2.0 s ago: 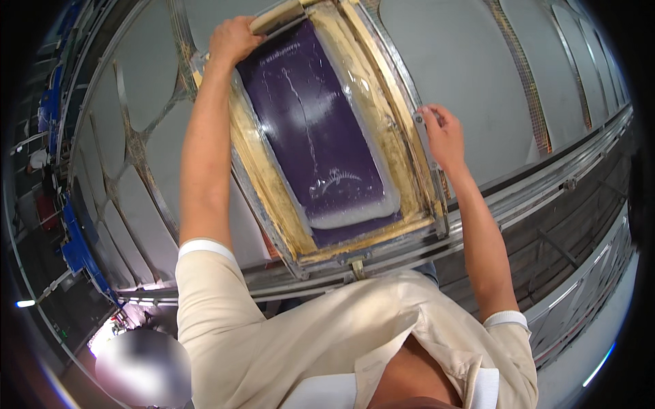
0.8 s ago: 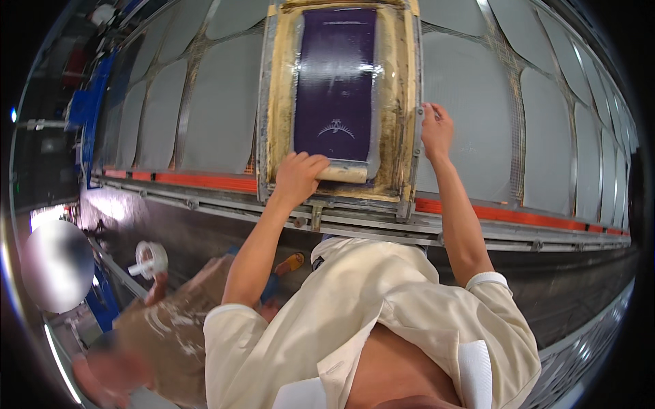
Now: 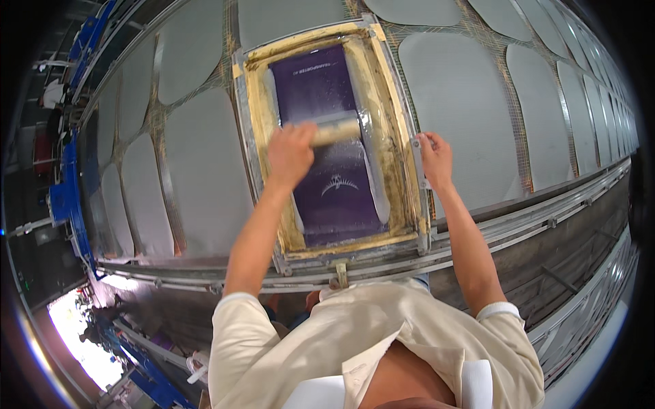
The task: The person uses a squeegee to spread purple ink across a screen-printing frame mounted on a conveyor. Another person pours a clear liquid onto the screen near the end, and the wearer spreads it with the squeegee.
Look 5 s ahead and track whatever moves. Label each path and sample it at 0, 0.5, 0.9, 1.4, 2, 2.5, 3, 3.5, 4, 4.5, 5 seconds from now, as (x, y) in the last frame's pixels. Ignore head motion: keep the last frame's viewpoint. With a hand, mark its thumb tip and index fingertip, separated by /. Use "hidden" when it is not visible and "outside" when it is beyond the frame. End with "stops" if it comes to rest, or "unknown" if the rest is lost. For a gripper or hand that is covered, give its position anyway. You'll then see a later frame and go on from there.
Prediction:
wooden-handled squeegee: (322, 133) (307, 56) (334, 179) (251, 80) (339, 233) (338, 214) (336, 40) (356, 217) (337, 237) (342, 237) (346, 237)
left hand: (302, 146)/(313, 128) (298, 69)/(299, 60) (320, 184)/(321, 171) (253, 84)/(242, 82) (330, 243)/(332, 229) (322, 223)/(330, 208) (319, 49)/(323, 41) (337, 216)/(357, 209) (316, 247)/(325, 230) (275, 78)/(271, 69) (324, 246)/(332, 232)
right hand: (420, 136)/(416, 137) (420, 138)/(417, 140) (415, 128)/(413, 127) (418, 137)/(415, 138) (414, 126)/(413, 124) (414, 129)/(414, 128) (418, 138)/(416, 138) (413, 128)/(410, 127) (414, 129)/(410, 128) (420, 137)/(415, 137) (409, 138)/(417, 126)

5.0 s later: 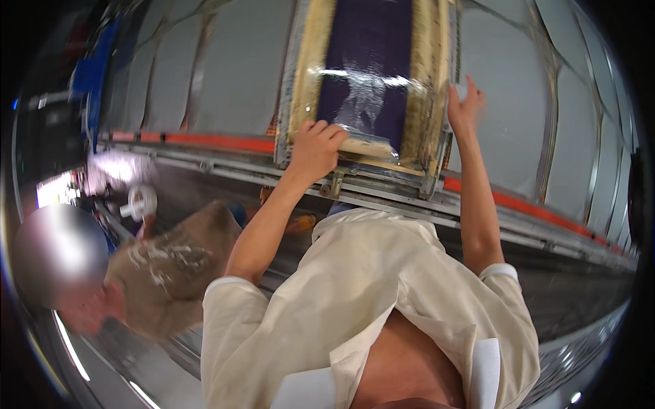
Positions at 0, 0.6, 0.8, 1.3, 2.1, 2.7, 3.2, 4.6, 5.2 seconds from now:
wooden-handled squeegee: (356, 146) (424, 114) (442, 122) (425, 125) stops
clear plastic cup: (142, 201) (142, 201) (142, 201) (142, 201) (213, 105) (233, 75) (280, 16) outside outside
flat white spatula: (132, 209) (132, 209) (132, 209) (132, 209) (265, 134) (283, 104) (289, 19) (419, 14) (430, 27)
left hand: (331, 148)/(344, 136) (343, 145)/(338, 131) (291, 183)/(289, 178) (253, 138)/(248, 137) (311, 150)/(309, 142) (308, 128)/(314, 123) (303, 81)/(298, 61) outside (336, 2)/outside
right hand: (447, 85)/(457, 79) (431, 121)/(440, 126) (442, 135)/(452, 142) (258, 109)/(225, 96) (324, 142)/(296, 140) (331, 126)/(303, 121) (334, 31)/(324, 18) (430, 31)/(431, 28) (440, 43)/(442, 40)

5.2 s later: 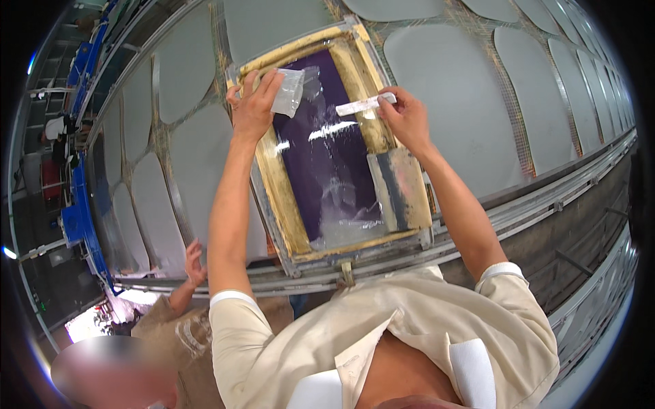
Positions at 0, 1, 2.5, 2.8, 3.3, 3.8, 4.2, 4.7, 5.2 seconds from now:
clear plastic cup: (283, 92) (281, 122) (303, 245) (306, 235) (280, 241) (279, 245) (291, 241) (317, 232) (291, 236)
flat white spatula: (364, 104) (335, 108) (359, 212) (345, 233) (333, 200) (332, 206) (364, 219) (338, 218) (350, 208)
left hand: (268, 102)/(283, 78) (297, 136)/(261, 114) (309, 242)/(289, 225) (324, 236)/(285, 216) (295, 243)/(257, 227) (296, 248)/(258, 232) (302, 242)/(269, 226) (325, 233)/(294, 211) (306, 240)/(270, 221)
right hand: (380, 99)/(379, 93) (340, 114)/(333, 104) (374, 224)/(371, 215) (374, 256)/(362, 254) (347, 200)/(345, 195) (342, 195)/(339, 194) (389, 222)/(390, 218) (368, 236)/(363, 232) (373, 211)/(369, 206)

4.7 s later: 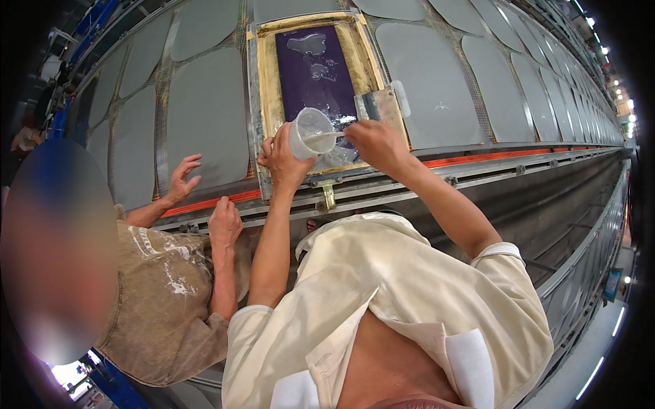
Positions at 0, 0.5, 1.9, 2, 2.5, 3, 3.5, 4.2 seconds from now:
clear plastic cup: (311, 134) (285, 137) (312, 127) (304, 128) (287, 142) (293, 141) (308, 135) (287, 142)
flat white spatula: (326, 136) (335, 139) (331, 138) (337, 141) (322, 142) (354, 161) (337, 132) (371, 150)
left hand: (311, 157)/(289, 125) (291, 162)/(264, 133) (317, 152)/(290, 120) (308, 152)/(283, 122) (289, 167)/(265, 133) (298, 165)/(272, 133) (310, 160)/(287, 126) (291, 165)/(266, 133)
right hand: (357, 140)/(353, 136) (359, 130)/(355, 127) (362, 150)/(354, 141) (374, 159)/(362, 150) (344, 126)/(338, 124) (375, 159)/(377, 157) (362, 132)/(361, 129) (394, 148)/(393, 144)

